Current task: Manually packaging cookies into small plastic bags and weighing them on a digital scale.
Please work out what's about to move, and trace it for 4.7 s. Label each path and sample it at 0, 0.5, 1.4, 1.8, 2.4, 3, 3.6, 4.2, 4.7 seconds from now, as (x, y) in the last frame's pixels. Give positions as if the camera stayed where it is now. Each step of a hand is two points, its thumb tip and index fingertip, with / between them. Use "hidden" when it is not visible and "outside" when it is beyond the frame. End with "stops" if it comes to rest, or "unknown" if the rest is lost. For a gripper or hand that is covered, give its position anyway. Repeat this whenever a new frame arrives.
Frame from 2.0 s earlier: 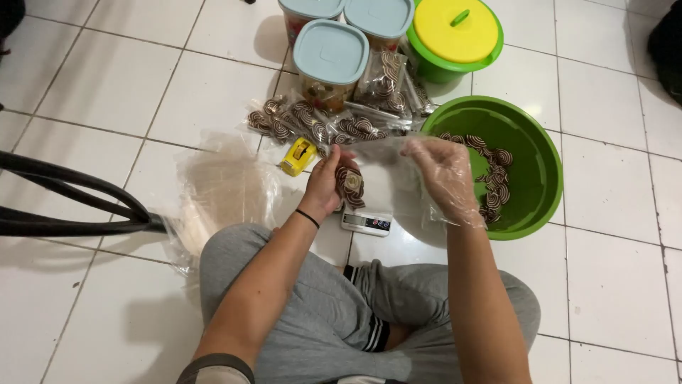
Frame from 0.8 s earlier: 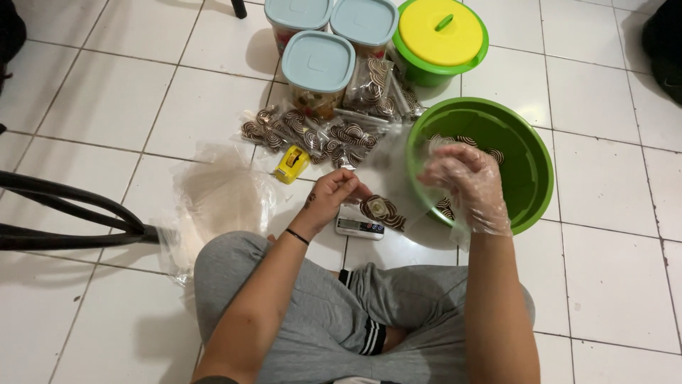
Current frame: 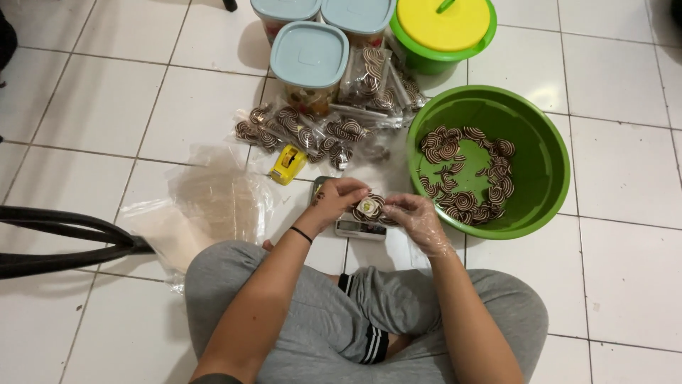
small clear plastic bag of swirl cookies: (372, 205) (368, 203) (374, 209) (365, 211) (365, 213) (362, 217) (378, 204) (375, 212) (378, 207)
left hand: (370, 192)/(369, 188) (372, 212)/(370, 204) (356, 178)/(360, 178) (349, 172)/(351, 174) (343, 172)/(349, 178) (341, 173)/(345, 169) (361, 186)/(366, 183) (352, 195)/(365, 193) (359, 198)/(361, 181)
right hand: (380, 212)/(383, 200) (375, 216)/(377, 209) (387, 211)/(386, 208) (381, 223)/(380, 219) (383, 231)/(381, 227) (379, 236)/(379, 230) (395, 204)/(393, 202) (408, 207)/(400, 202) (399, 203)/(401, 189)

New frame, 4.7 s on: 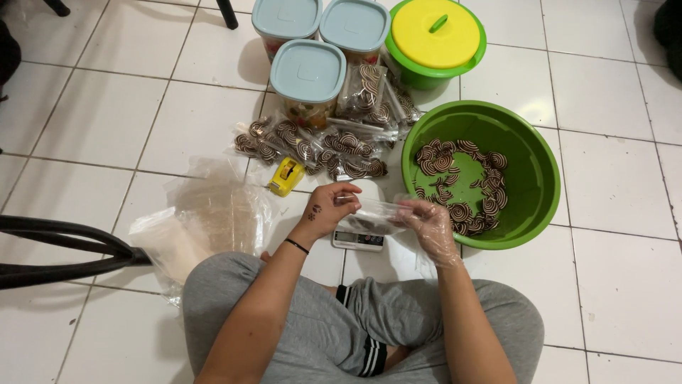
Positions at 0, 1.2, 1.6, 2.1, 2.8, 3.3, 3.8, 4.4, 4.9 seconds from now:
small clear plastic bag of swirl cookies: (376, 215) (374, 234) (380, 220) (383, 220) (381, 226) (380, 222) (386, 223) (388, 220) (386, 229)
left hand: (358, 207)/(360, 190) (362, 223)/(365, 218) (354, 210)/(362, 195) (347, 203)/(362, 203) (360, 212)/(365, 210) (354, 206)/(366, 197) (370, 216)/(373, 189) (367, 197)/(364, 214) (378, 213)/(381, 209)
right hand: (397, 212)/(399, 198) (388, 230)/(387, 225) (404, 217)/(403, 212) (408, 218)/(408, 212) (404, 218)/(403, 212) (415, 217)/(411, 205) (408, 208)/(406, 204) (422, 201)/(422, 197) (398, 233)/(399, 200)

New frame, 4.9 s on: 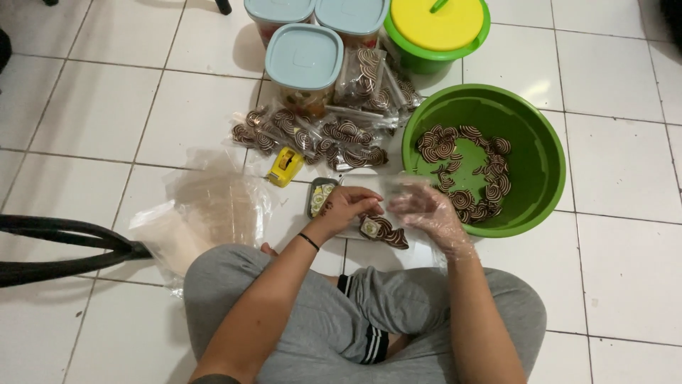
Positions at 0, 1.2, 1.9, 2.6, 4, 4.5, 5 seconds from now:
left hand: (377, 202)/(381, 198) (364, 193)/(370, 188) (355, 196)/(368, 196) (366, 209)/(378, 197) (361, 203)/(368, 194) (369, 216)/(373, 215) (357, 202)/(365, 197)
right hand: (398, 221)/(399, 188) (400, 207)/(400, 202) (417, 209)/(408, 202) (381, 226)/(387, 197) (403, 208)/(405, 197) (389, 219)/(387, 208) (404, 211)/(398, 202)

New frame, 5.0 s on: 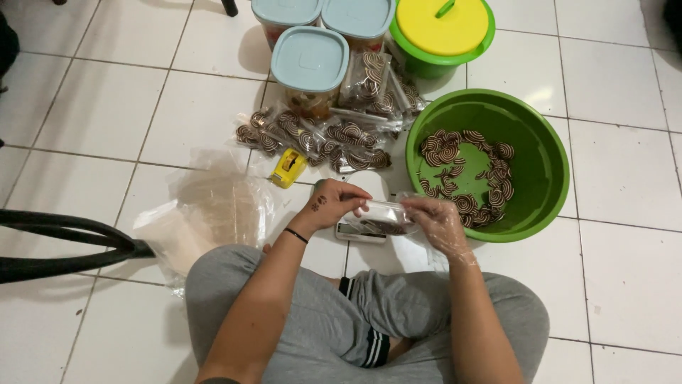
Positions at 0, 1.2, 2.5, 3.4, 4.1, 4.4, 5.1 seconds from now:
small clear plastic bag of swirl cookies: (383, 217) (382, 217) (368, 228) (273, 203) (276, 207) (277, 209) (283, 197)
left hand: (360, 203)/(368, 199) (364, 202)/(371, 200) (320, 191)/(325, 187) (283, 184)/(281, 184) (270, 185)/(271, 190) (273, 188)/(270, 190) (256, 165)/(262, 174)
right hand: (406, 213)/(401, 204) (400, 211)/(398, 205) (388, 229)/(386, 222) (279, 203)/(278, 200) (279, 205)/(281, 196) (278, 203)/(281, 195) (285, 198)/(287, 197)

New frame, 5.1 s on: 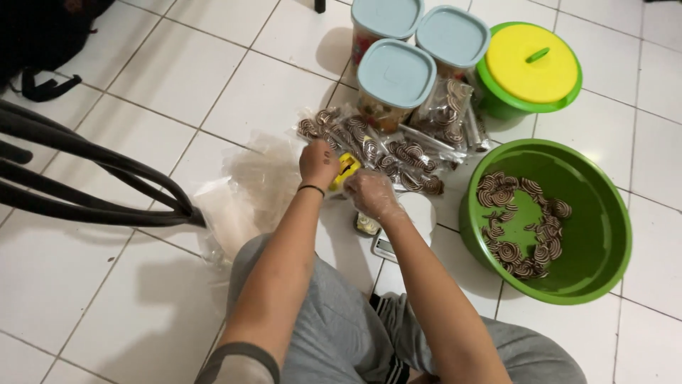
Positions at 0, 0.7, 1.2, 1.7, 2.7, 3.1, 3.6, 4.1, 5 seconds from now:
small clear plastic bag of swirl cookies: (343, 190) (439, 223) (441, 224) (446, 231) (439, 235) (431, 232) (430, 240) (432, 242) (450, 228)
left hand: (329, 152)/(332, 162) (436, 216)/(432, 171) (440, 216)/(428, 172) (450, 223)/(436, 187) (432, 225)/(436, 223) (433, 225)/(436, 224) (432, 228)/(435, 229) (431, 224)/(433, 228) (429, 212)/(439, 206)
right hand: (346, 191)/(347, 190) (451, 227)/(451, 216) (453, 226)/(452, 216) (462, 231)/(457, 226) (457, 234)/(459, 222) (440, 233)/(440, 222) (437, 240)/(437, 233) (450, 241)/(446, 235) (478, 232)/(478, 224)

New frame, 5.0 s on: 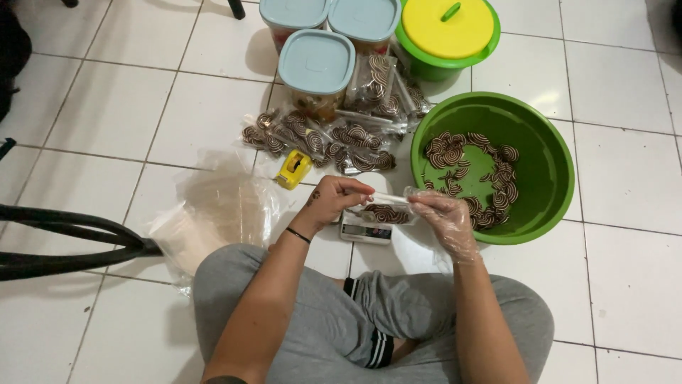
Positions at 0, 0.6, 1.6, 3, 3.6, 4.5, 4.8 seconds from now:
small clear plastic bag of swirl cookies: (386, 209) (382, 213) (369, 233) (309, 165) (323, 141) (306, 138) (306, 138)
left hand: (363, 198)/(372, 190) (357, 194)/(367, 188) (357, 215)/(356, 215) (291, 154)/(283, 139) (291, 150)/(284, 136) (220, 209)/(216, 200) (222, 231)/(216, 218)
right hand: (410, 206)/(410, 199) (414, 205)/(411, 200) (389, 232)/(386, 227) (334, 165)/(335, 166) (334, 127)/(338, 126) (239, 236)/(226, 204) (245, 226)/(237, 211)

